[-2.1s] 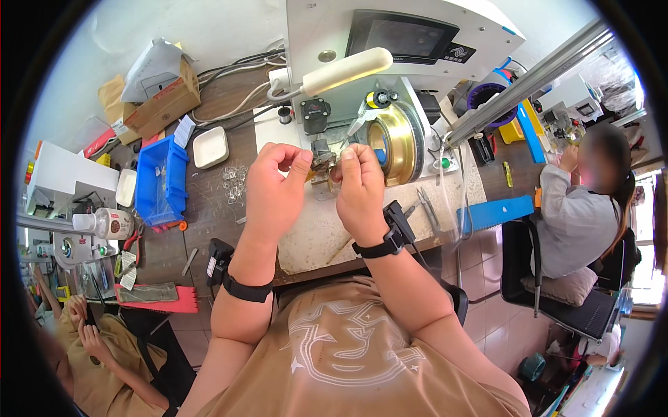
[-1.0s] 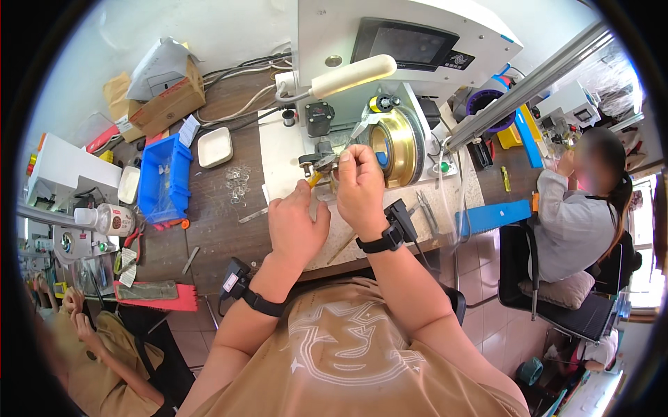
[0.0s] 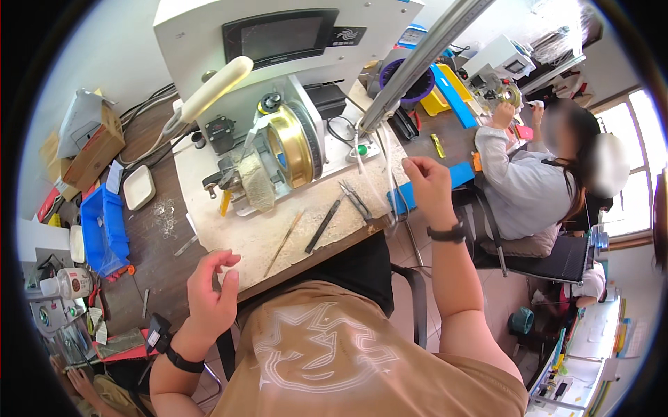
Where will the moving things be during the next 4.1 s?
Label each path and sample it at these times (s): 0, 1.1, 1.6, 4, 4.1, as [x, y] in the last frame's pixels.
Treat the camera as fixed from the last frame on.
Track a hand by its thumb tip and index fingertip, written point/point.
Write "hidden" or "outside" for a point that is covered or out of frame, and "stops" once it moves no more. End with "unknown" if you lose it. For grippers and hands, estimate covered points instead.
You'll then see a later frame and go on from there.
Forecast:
left hand: [232, 273]/[228, 252] [257, 264]/[253, 253] [259, 266]/[257, 258] [338, 253]/[337, 249] [334, 252]/[334, 250]
right hand: [406, 163]/[406, 164] [395, 173]/[397, 177] [398, 170]/[397, 175] [405, 180]/[398, 194] [418, 175]/[410, 189]

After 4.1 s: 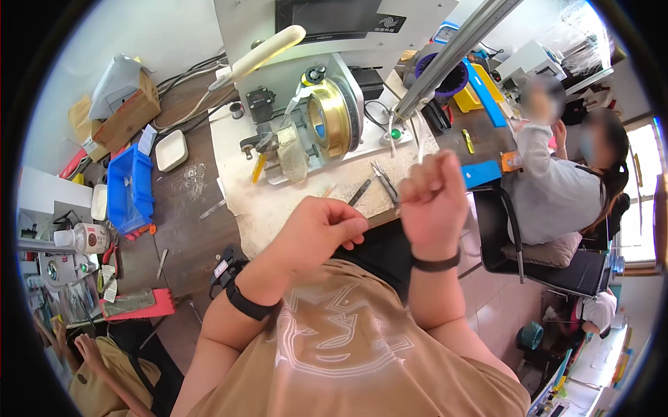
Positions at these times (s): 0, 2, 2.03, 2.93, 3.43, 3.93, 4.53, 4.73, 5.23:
left hand: [363, 224]/[363, 223] [323, 185]/[322, 192] [325, 182]/[325, 189] [320, 141]/[316, 127] [319, 134]/[323, 132] [212, 159]/[217, 163] [217, 157]/[219, 162] [231, 172]/[231, 174] [237, 145]/[235, 151]
right hand: [451, 155]/[443, 168] [352, 180]/[346, 181] [356, 174]/[350, 176] [345, 120]/[338, 120] [341, 121]/[335, 119] [431, 112]/[428, 118] [430, 106]/[429, 113] [420, 113]/[420, 120] [438, 107]/[435, 112]

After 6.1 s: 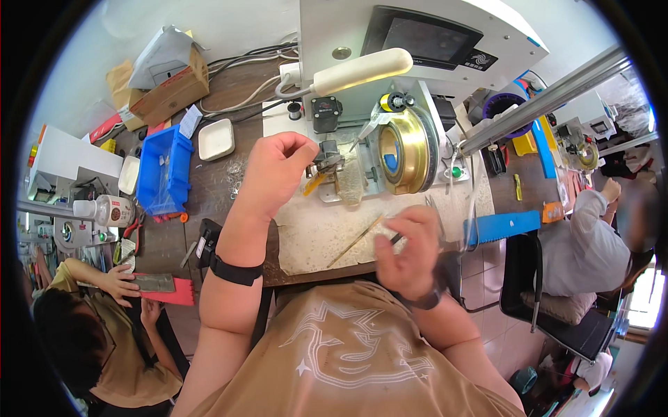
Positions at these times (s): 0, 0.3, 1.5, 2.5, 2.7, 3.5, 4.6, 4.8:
thin wooden applicator stick: [355, 242] [355, 242] [355, 242] [355, 242] [352, 244] [381, 214] [388, 218] [387, 216]
left hand: [315, 151]/[318, 155] [332, 158]/[328, 163] [330, 144]/[329, 141] [348, 189]/[345, 185] [339, 188]/[341, 186] [328, 185]/[334, 183] stops
right hand: [379, 236]/[388, 222] [349, 184]/[342, 182] [354, 150]/[349, 153] [375, 224]/[374, 224] [369, 246]/[370, 246] [368, 199]/[369, 183] [381, 213]/[386, 198] unknown

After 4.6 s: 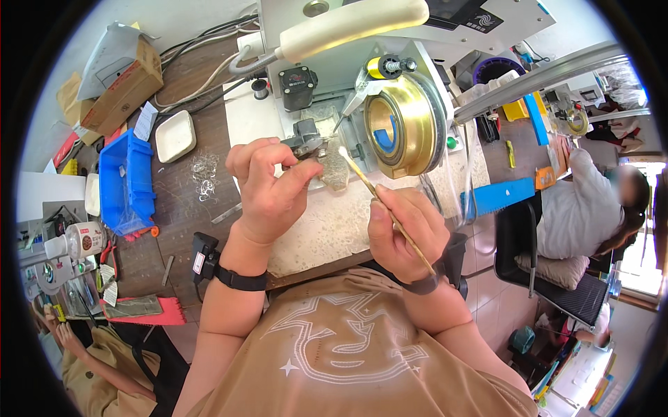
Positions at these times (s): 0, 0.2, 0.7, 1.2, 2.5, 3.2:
thin wooden applicator stick: [386, 208] [385, 205] [382, 199] [364, 223] stops
metal thread snips: [431, 192] [431, 192] [431, 192] [432, 190] [447, 190] [446, 191]
left hand: [307, 171]/[314, 169] [308, 170]/[315, 167] [310, 168]/[318, 166] [310, 164]/[311, 163] [289, 135]/[282, 133] [268, 147]/[262, 146]

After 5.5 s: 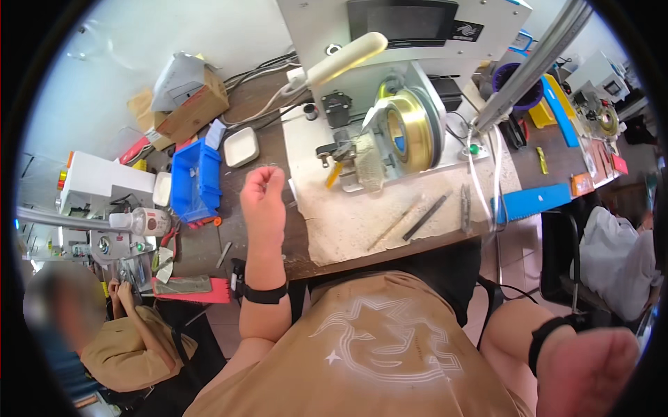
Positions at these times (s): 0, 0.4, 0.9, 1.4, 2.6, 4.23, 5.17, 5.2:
metal thread snips: [466, 207] [466, 207] [470, 201] [454, 240] [374, 173] [428, 200] [452, 197] [452, 197]
left hand: [279, 172]/[279, 170] [267, 175]/[270, 173] [279, 153]/[284, 149] [338, 134]/[339, 133] [331, 158]/[331, 151] [229, 191]/[226, 196] [226, 153]/[226, 143] [253, 154]/[255, 145]

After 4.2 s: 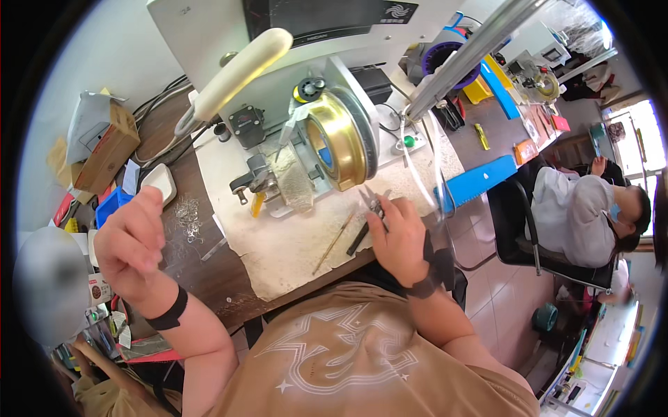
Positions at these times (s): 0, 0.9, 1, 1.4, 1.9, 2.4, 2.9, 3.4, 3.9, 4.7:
metal thread snips: [374, 205] [400, 198] stops
white glue bottle with teal tip: hidden hidden hidden hidden hidden hidden hidden hidden [467, 198] [400, 213]
yellow clamp lever: [258, 203] [258, 203] [258, 203] [264, 200] [240, 206] stops
left hand: [151, 264]/[151, 269] [146, 195]/[145, 182] [174, 191]/[175, 178] [259, 181]/[265, 189] [242, 168]/[239, 175] [278, 174]/[271, 171] [295, 219]/[295, 217] [299, 218]/[297, 218] [306, 214]/[308, 213] [308, 215]/[304, 217]
right hand: [368, 217]/[375, 198] [345, 204]/[342, 201] [326, 202]/[323, 196] [291, 164]/[286, 162] [291, 160]/[289, 166] [293, 164]/[291, 172] [429, 158]/[424, 160] [459, 69]/[461, 71] [497, 203]/[478, 176] [413, 225]/[415, 196]

